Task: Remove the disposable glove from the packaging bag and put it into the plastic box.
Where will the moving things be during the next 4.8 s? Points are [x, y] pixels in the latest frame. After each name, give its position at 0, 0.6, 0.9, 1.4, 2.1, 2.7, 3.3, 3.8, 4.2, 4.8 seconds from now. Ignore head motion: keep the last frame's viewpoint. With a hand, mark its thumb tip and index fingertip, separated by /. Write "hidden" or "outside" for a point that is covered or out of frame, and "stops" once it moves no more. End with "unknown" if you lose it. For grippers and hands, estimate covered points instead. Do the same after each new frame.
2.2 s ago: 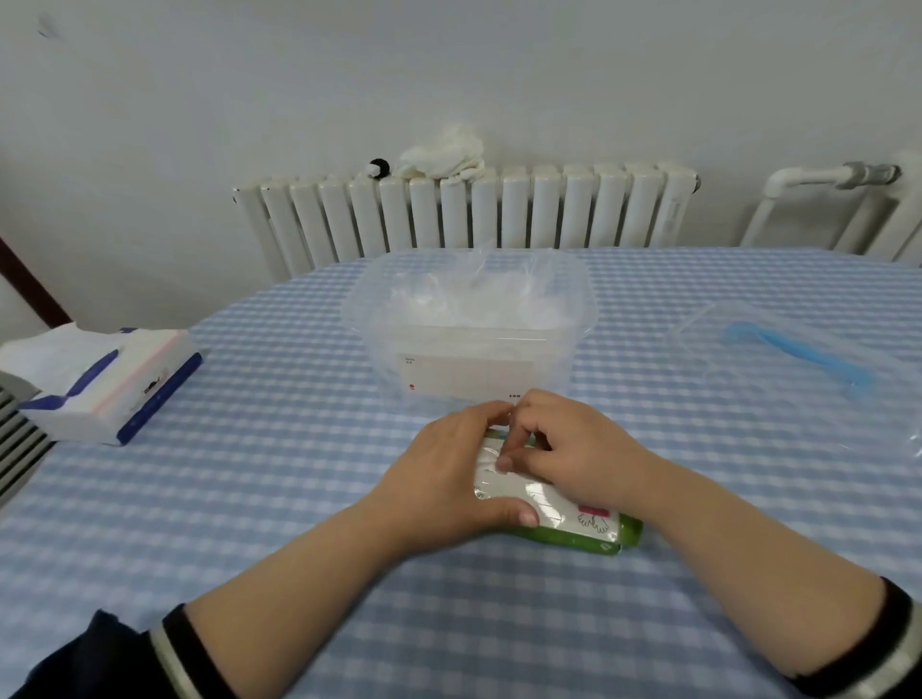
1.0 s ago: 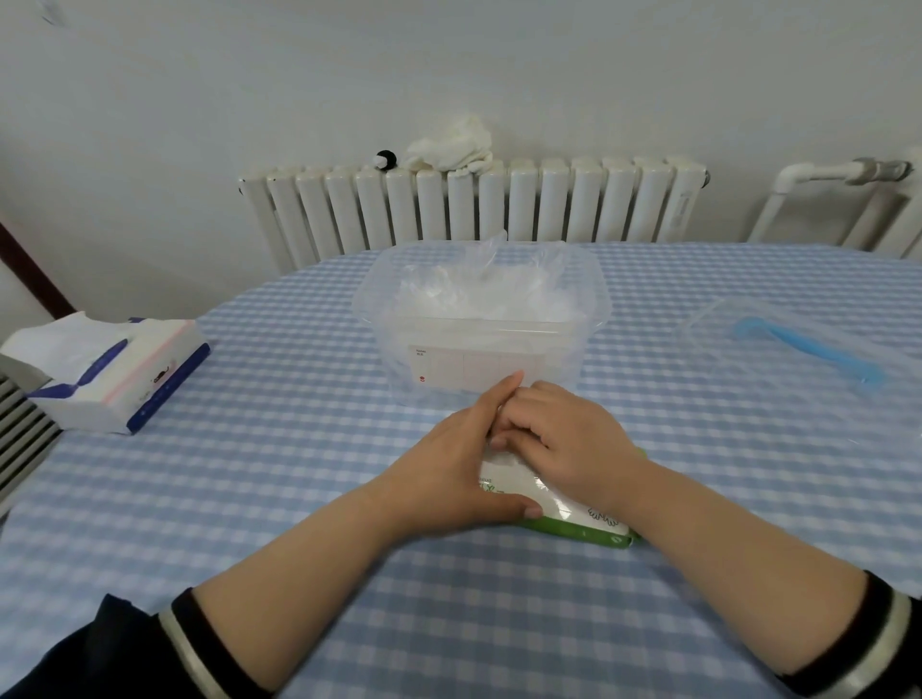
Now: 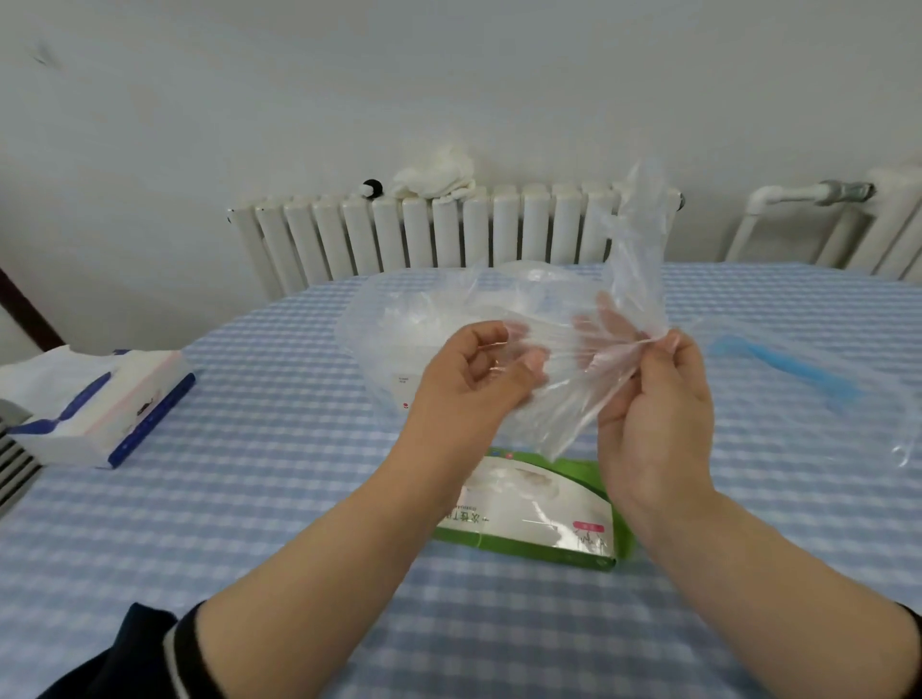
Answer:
clear disposable glove: [598, 339] [507, 289] [480, 307] [492, 309] hidden hidden hidden hidden hidden hidden
clear disposable glove: hidden hidden hidden hidden hidden [498, 458] [505, 453] [545, 378] [546, 351] [491, 314]
left hand: [542, 360]/[530, 337] [450, 245]/[444, 225] [423, 294]/[414, 262] [449, 261]/[457, 268] [517, 542]/[499, 424] [518, 533]/[502, 422] [517, 538]/[500, 454] [522, 536]/[505, 442] [518, 373]/[547, 409] [473, 257]/[469, 255]
right hand: [649, 333]/[636, 324] [667, 332]/[642, 324] [647, 334]/[626, 326] [561, 358]/[555, 354] [481, 486]/[488, 485] [496, 416]/[498, 427] [471, 461]/[474, 446] [613, 296]/[571, 300] [626, 323]/[561, 303] [647, 296]/[604, 296]

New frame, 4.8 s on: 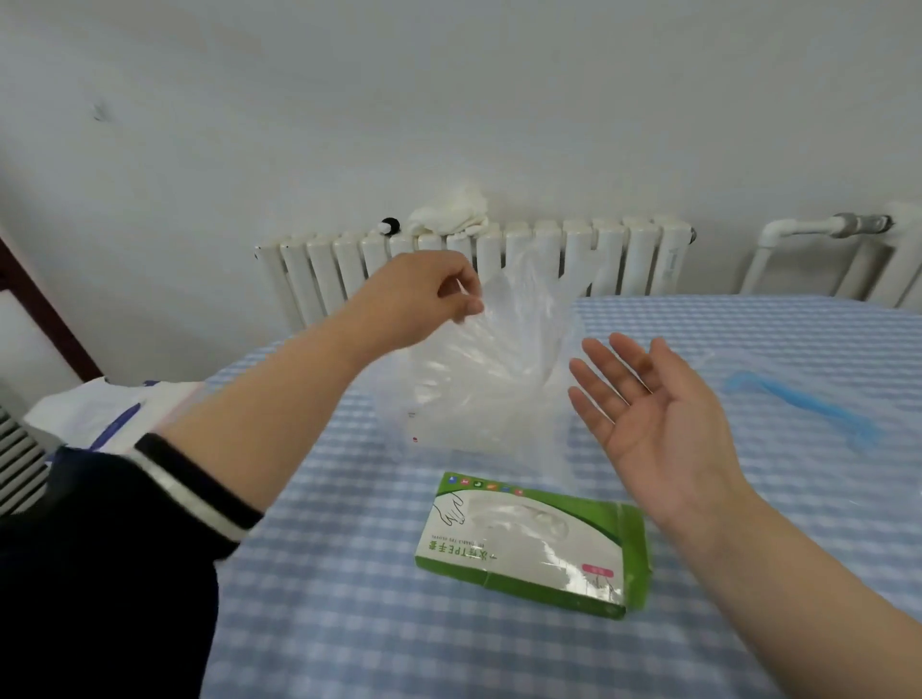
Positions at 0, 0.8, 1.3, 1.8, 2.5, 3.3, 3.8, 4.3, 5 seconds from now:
clear disposable glove: [497, 353] [518, 337] [495, 391] hidden hidden hidden hidden hidden hidden
left hand: [479, 299]/[476, 297] [491, 374]/[507, 338] [514, 397]/[510, 385] [457, 339]/[457, 367] [523, 574]/[513, 477] [522, 571]/[510, 488] stops
right hand: [647, 339]/[606, 339] [616, 349]/[588, 343] [622, 334]/[592, 331] [567, 378]/[549, 379] [488, 519]/[496, 522] [499, 468]/[496, 489] [492, 502]/[496, 508] [487, 460]/[506, 470] [520, 451]/[518, 453]

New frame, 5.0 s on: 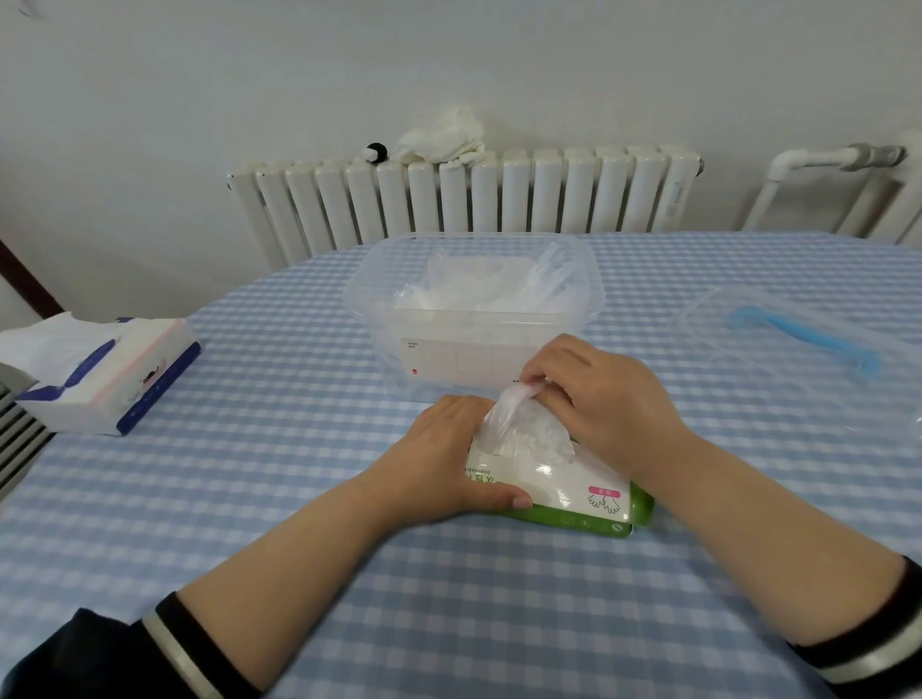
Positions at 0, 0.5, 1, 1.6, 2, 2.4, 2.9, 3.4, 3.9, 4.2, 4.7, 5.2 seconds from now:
clear disposable glove: [519, 422] [525, 429] [537, 397] [554, 376] [602, 310] [575, 295] [516, 265] [507, 263] [459, 266] [488, 240] [467, 251] [478, 290]
left hand: [534, 498]/[512, 416] [534, 497]/[513, 411] [537, 495]/[513, 408] [532, 496]/[509, 414] [535, 504]/[519, 421] [521, 311]/[532, 321] [461, 162]/[485, 159] [490, 151]/[518, 99] [419, 200]/[452, 168] [482, 172]/[526, 121] [398, 148]/[431, 101] [397, 242]/[420, 232]
right hand: [530, 380]/[527, 384] [528, 386]/[538, 405] [565, 303]/[555, 314] [537, 350]/[528, 374] [657, 231]/[616, 234] [667, 270]/[593, 254] [637, 302]/[626, 295] [650, 299]/[634, 292] [590, 333]/[586, 320] [582, 237]/[626, 172] [508, 213]/[501, 185] [489, 218]/[497, 197]

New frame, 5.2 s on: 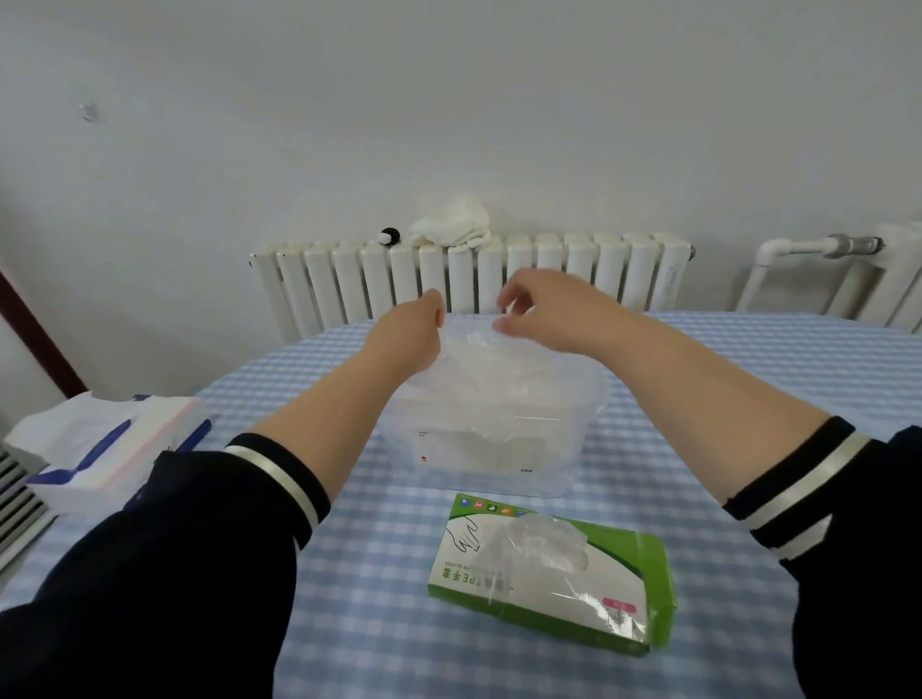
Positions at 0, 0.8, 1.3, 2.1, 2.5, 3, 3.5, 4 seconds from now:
green and white glove package: [547, 569] [547, 569] [547, 569] [555, 587] [554, 583] [556, 586] [546, 579] [546, 579]
clear disposable glove: [487, 378] [479, 413] hidden hidden hidden hidden hidden hidden
clear disposable glove: [537, 545] [537, 545] [537, 545] [522, 536] [516, 518] [579, 409] [534, 408] [512, 358]
left hand: [409, 330]/[431, 321] [467, 397]/[446, 382] [476, 345]/[481, 334] [542, 594]/[539, 512] [539, 599]/[541, 518] [535, 597]/[542, 520] [493, 377]/[506, 386] [468, 272]/[475, 285]
right hand: [497, 315]/[505, 294] [493, 396]/[511, 391] [492, 345]/[493, 342] [517, 506]/[531, 519] [518, 475]/[525, 501] [606, 330]/[585, 361] [591, 356]/[578, 344] [577, 374]/[572, 377]

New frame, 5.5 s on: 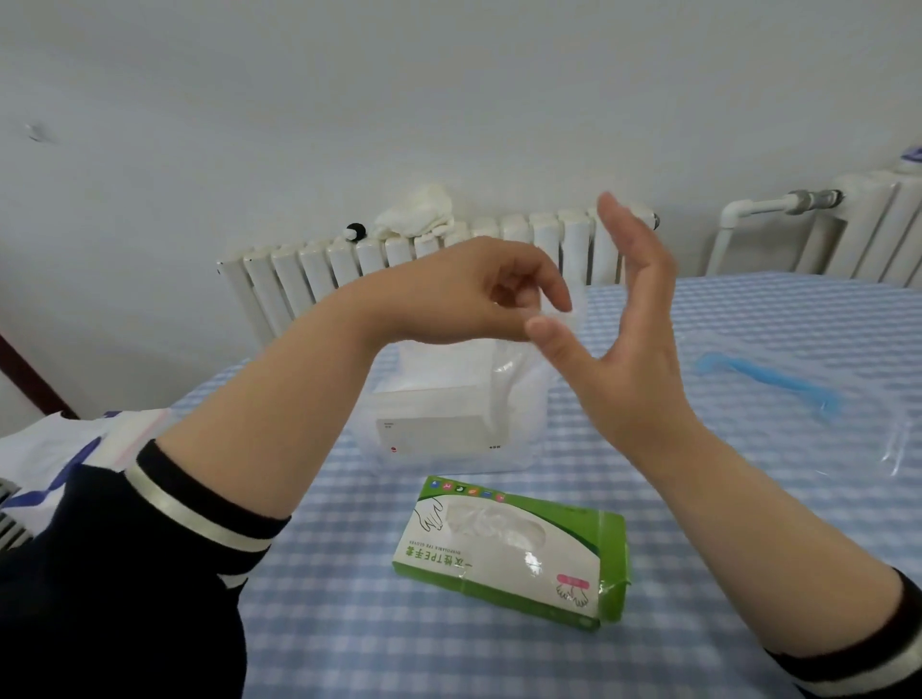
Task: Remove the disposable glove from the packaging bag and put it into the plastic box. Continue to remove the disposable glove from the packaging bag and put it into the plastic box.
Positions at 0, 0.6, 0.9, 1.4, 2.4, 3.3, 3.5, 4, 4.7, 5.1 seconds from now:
green and white glove package: [509, 549] [509, 549] [509, 549] [509, 549] [486, 565] [493, 535] [497, 539] [508, 547] [502, 535] [502, 535]
clear disposable glove: [516, 368] [481, 340] [467, 349] [453, 365] hidden hidden hidden hidden hidden hidden
clear disposable glove: hidden hidden hidden hidden hidden [480, 491] [470, 493] [475, 366] [495, 408] [483, 360]
left hand: [542, 322]/[561, 306] [437, 276]/[440, 263] [398, 315]/[396, 301] [412, 288]/[404, 292] [479, 609]/[486, 511] [492, 561]/[491, 507] [492, 565]/[488, 506] [496, 590]/[501, 484] [448, 336]/[455, 284] [414, 310]/[468, 270]
right hand: [533, 308]/[601, 222] [567, 306]/[568, 321] [571, 309]/[566, 314] [500, 453]/[501, 442] [482, 603]/[473, 508] [473, 456]/[470, 470] [451, 458]/[453, 475] [513, 248]/[507, 256] [467, 374]/[467, 292] [533, 325]/[531, 279]

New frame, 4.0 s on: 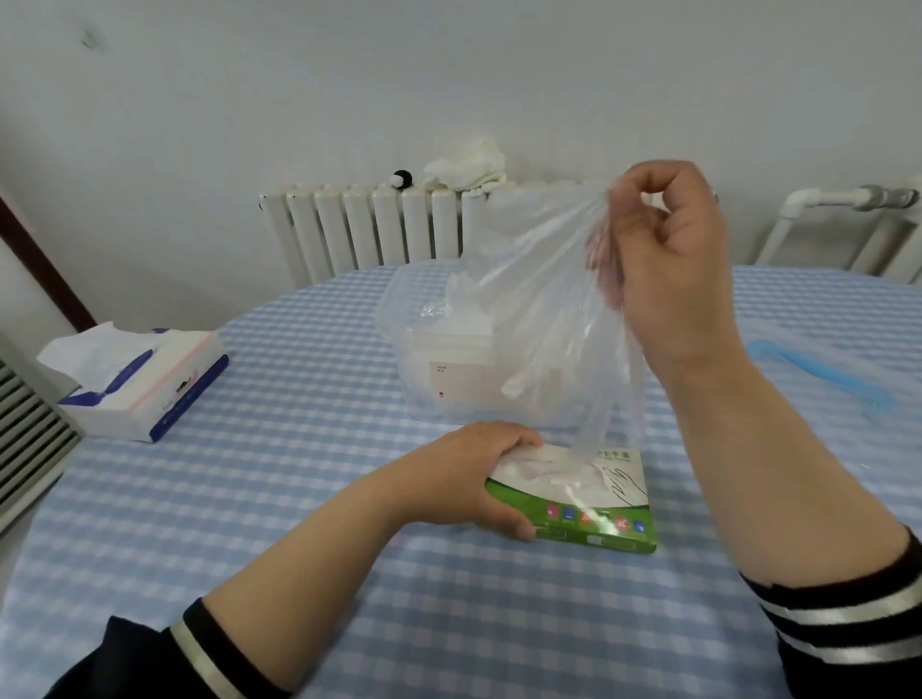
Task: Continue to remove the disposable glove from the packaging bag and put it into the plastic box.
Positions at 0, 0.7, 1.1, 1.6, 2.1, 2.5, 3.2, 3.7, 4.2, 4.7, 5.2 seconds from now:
green and white glove package: [550, 494] [550, 481] [550, 481] [550, 481] [550, 481] [547, 490] [539, 487] [536, 483] [532, 480] [540, 493] [538, 500]
clear disposable glove: [555, 310] [560, 358] [550, 310] [522, 311] [515, 316] hidden hidden hidden hidden hidden hidden
clear disposable glove: hidden hidden hidden hidden hidden hidden [532, 460] [536, 447] [522, 436] [543, 458] [552, 435]
left hand: [536, 532]/[545, 437] [523, 280]/[537, 227] [488, 250]/[551, 214] [457, 314]/[461, 273] [483, 254]/[469, 251] [568, 500]/[553, 437] [552, 498]/[542, 444] [548, 492]/[528, 444] [541, 494]/[531, 437] [549, 510]/[534, 445] [537, 511]/[522, 455]
right hand: [618, 188]/[615, 195] [540, 319]/[547, 237] [611, 278]/[609, 233] [630, 255]/[648, 223] [545, 420]/[543, 400] [532, 479]/[533, 457] [518, 446]/[534, 450] [517, 419]/[522, 426] [511, 399]/[510, 409] [501, 433]/[538, 450] [531, 354]/[537, 366]

